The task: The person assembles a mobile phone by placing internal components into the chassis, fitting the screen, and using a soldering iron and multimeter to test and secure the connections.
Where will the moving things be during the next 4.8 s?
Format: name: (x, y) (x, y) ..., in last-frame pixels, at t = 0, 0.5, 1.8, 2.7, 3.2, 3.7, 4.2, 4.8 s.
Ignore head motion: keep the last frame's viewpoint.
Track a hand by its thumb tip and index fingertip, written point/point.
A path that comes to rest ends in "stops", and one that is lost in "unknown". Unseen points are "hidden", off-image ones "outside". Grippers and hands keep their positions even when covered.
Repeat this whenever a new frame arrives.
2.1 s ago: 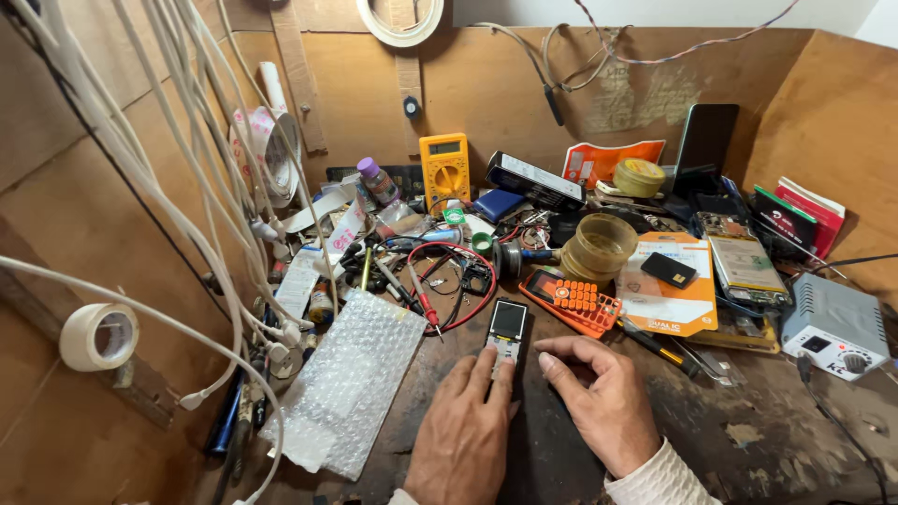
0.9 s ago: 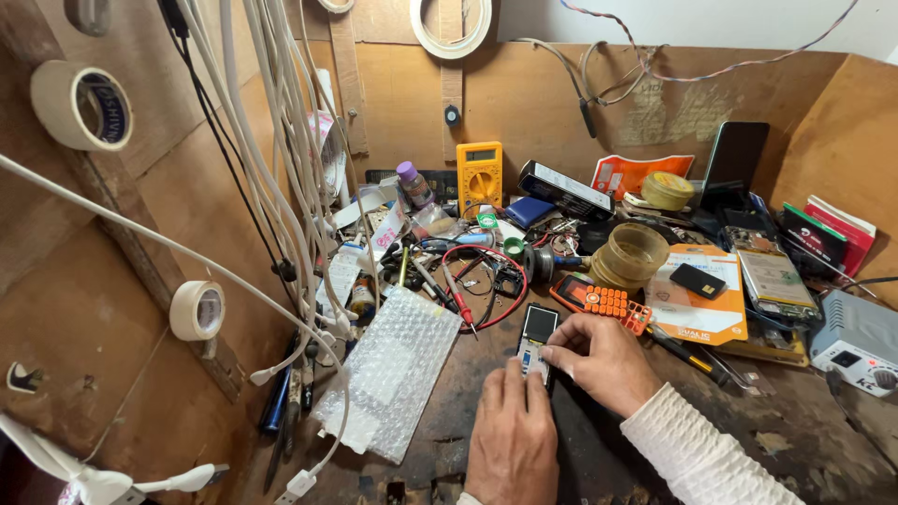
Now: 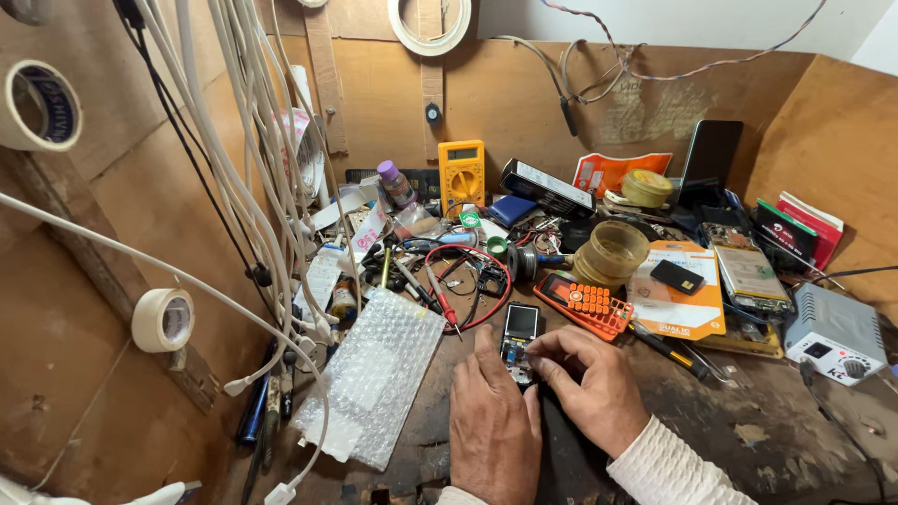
black keypad phone chassis: (518, 345) (521, 343) (531, 342) (521, 329) (528, 325) (510, 310) (513, 313) (520, 314)
white translucent keypad membrane: (522, 372) (573, 306) (584, 299) stops
black phone battery: (676, 276) (676, 276) hidden (568, 304) (584, 319) (577, 323) (532, 329) (519, 337)
left hand: (533, 393)/(482, 325) (532, 393)/(486, 327) (681, 312)/(708, 237) (515, 358)/(509, 301) (518, 355)/(515, 306) (495, 310)/(511, 289) (489, 315)/(511, 298) (496, 317)/(518, 295)
right hand: (537, 362)/(533, 349) (588, 301)/(586, 302) (673, 258)/(687, 247) (599, 305)/(592, 301) (601, 311)/(596, 302) (583, 318)/(572, 305) (551, 330)/(544, 306) (535, 333)/(534, 316)

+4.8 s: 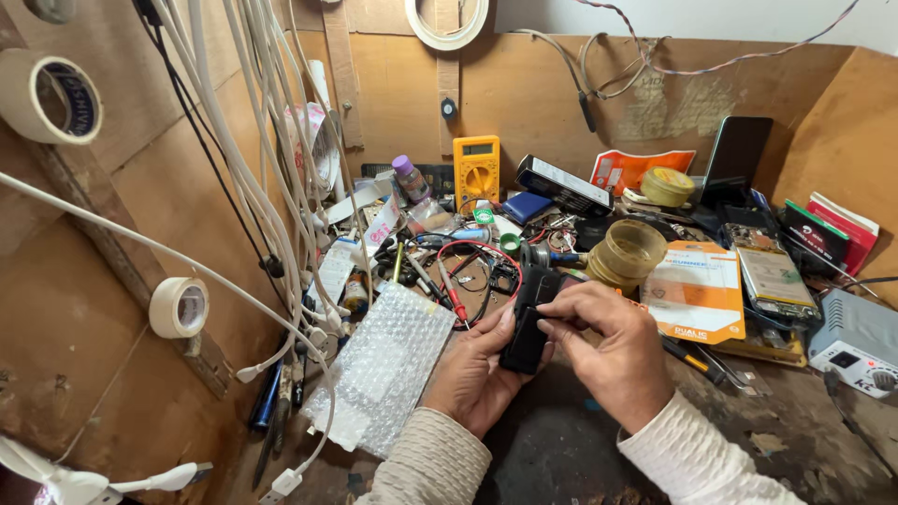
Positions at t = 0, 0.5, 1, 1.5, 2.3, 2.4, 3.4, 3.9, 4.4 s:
black keypad phone chassis: (532, 311) (528, 304) (528, 319) (534, 314) (527, 340) stops
left hand: (507, 313)/(530, 292) (504, 311)/(524, 291) (510, 307)/(530, 307) (553, 327)/(520, 307) (485, 375)/(495, 329) (495, 376)/(504, 325) (496, 394)/(493, 336) (452, 316)/(455, 297) (457, 255)/(458, 244)
right hand: (547, 331)/(546, 313) (550, 347)/(527, 305) (580, 343)/(574, 328) (581, 343)/(573, 340) (553, 368)/(550, 350) (543, 379)/(542, 360) (532, 376)/(533, 363) (531, 355)/(535, 344) (493, 292)/(498, 286)

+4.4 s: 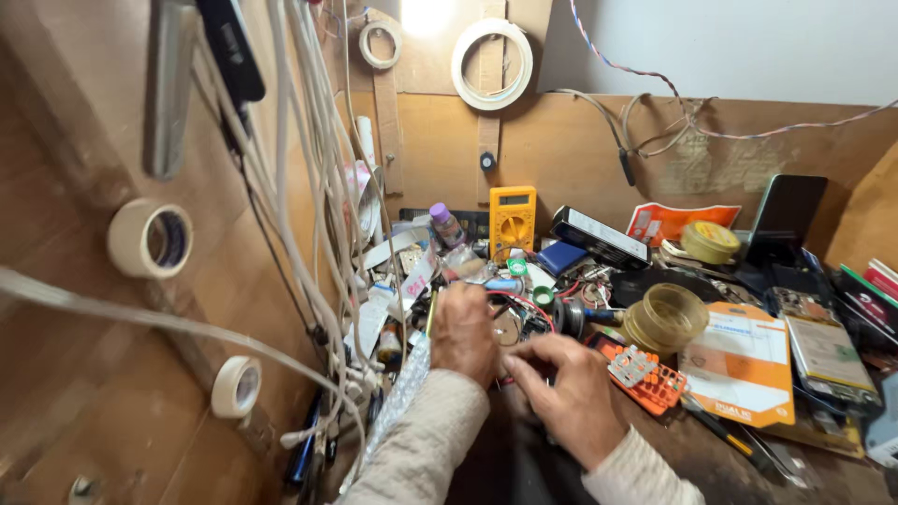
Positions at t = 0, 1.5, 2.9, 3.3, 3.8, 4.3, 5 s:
yellow multimeter: (512, 222) (504, 218) (498, 215) (494, 233) stops
red multimeter probe: (474, 360) (474, 360) hidden hidden hidden (555, 309) (608, 392)
black multimeter probe: hidden hidden hidden hidden (416, 315) (448, 282) (480, 376)
left hand: (477, 317)/(479, 305) (497, 258)/(499, 252) (492, 227)/(496, 236) (481, 232)/(474, 224) (457, 325)/(443, 325) (471, 299)/(467, 301) (503, 383)/(505, 385)
right hand: (513, 365)/(518, 357) (559, 378)/(558, 375) (525, 263)/(525, 239) (512, 308)/(507, 291) (478, 348)/(496, 340) (547, 322)/(541, 325) (580, 404)/(576, 396)

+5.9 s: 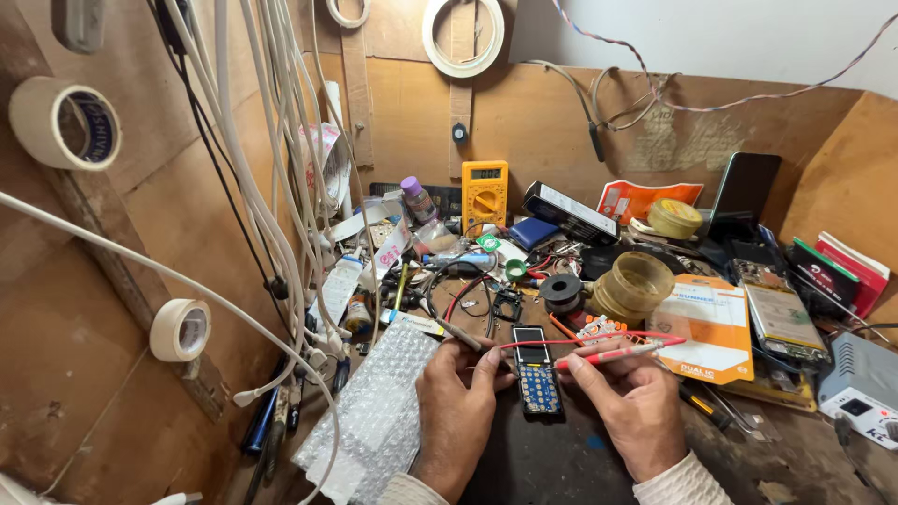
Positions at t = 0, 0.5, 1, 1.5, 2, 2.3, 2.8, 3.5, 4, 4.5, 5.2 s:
red multimeter probe: (608, 356) (605, 361) (590, 346) (591, 343) (589, 316) (577, 324) (584, 333) (583, 335) (591, 330) stops
black multimeter probe: (467, 341) (469, 339) (464, 328) (463, 331) (446, 326) (447, 326) (448, 321) (454, 321) (455, 321) (457, 320) (490, 311)
left hand: (494, 349)/(494, 347) (495, 350)/(492, 345) (494, 338)/(488, 338) (488, 340)/(482, 331) (473, 334)/(470, 328) (474, 332)/(468, 325) (481, 330)/(472, 324) (485, 328)/(476, 320) (486, 331)/(478, 324) (487, 329)/(479, 324) (517, 320)/(510, 316)
right hand: (576, 364)/(572, 359) (578, 368)/(572, 367) (564, 355)/(555, 350) (565, 352)/(560, 342) (563, 322)/(554, 318) (552, 335)/(549, 325) (556, 338)/(553, 338) (553, 340)/(554, 340) (569, 331)/(567, 328) stops

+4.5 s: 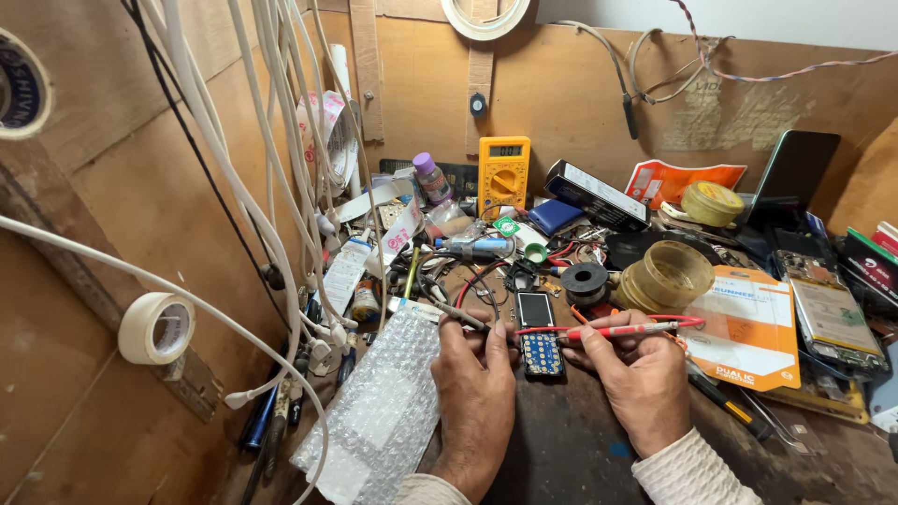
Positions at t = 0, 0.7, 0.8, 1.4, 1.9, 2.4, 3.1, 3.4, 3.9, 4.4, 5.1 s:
black multimeter probe: (466, 318) (502, 309) (503, 309) (499, 309) (502, 316) stops
left hand: (500, 329)/(491, 323) (533, 320)/(525, 315) (532, 320)/(524, 315) (531, 319)/(523, 317) (533, 323)/(525, 321) (530, 331)/(524, 321) stops
right hand: (587, 332)/(585, 332) (587, 331)/(586, 334) (586, 332)/(585, 335) (583, 332)/(582, 336) (581, 336)/(581, 339) (573, 338)/(577, 340) (575, 339)/(575, 342) (576, 338)/(575, 339) (580, 340)/(580, 340) (577, 338)/(579, 340) (571, 341)/(577, 343)

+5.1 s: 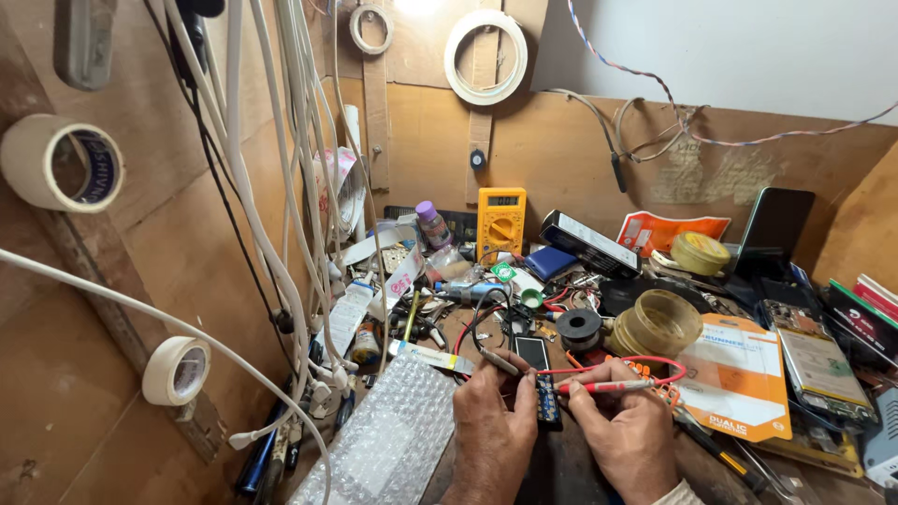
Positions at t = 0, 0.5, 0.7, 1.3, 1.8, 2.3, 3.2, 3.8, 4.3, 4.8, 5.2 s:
red multimeter probe: (605, 386) (610, 381) (610, 379) (612, 385) (609, 387) (608, 389) (610, 390) (606, 393) (610, 388) (575, 301) (478, 339)
black multimeter probe: (501, 362) (500, 362) (501, 362) (501, 363) (498, 362) (501, 363) (500, 368) (500, 369) (496, 368) (514, 332) (499, 324)
left hand: (530, 377)/(523, 368) (532, 378)/(525, 370) (530, 376)/(525, 369) (530, 376)/(523, 369) (529, 377)/(522, 372) (530, 375)/(523, 370) (530, 378)/(523, 376) (530, 384)/(523, 375) (524, 378)/(513, 365) (515, 359)/(521, 348) (507, 353)/(527, 351)
right hand: (571, 387)/(577, 390) (578, 379)/(578, 383) (576, 381)/(575, 382) (583, 386)/(582, 388) (576, 391)/(575, 393) (573, 390)/(578, 393) (576, 391)/(576, 396) (572, 396)/(577, 398) (575, 387)/(571, 386) (585, 336)/(576, 323) (515, 354)/(506, 340)

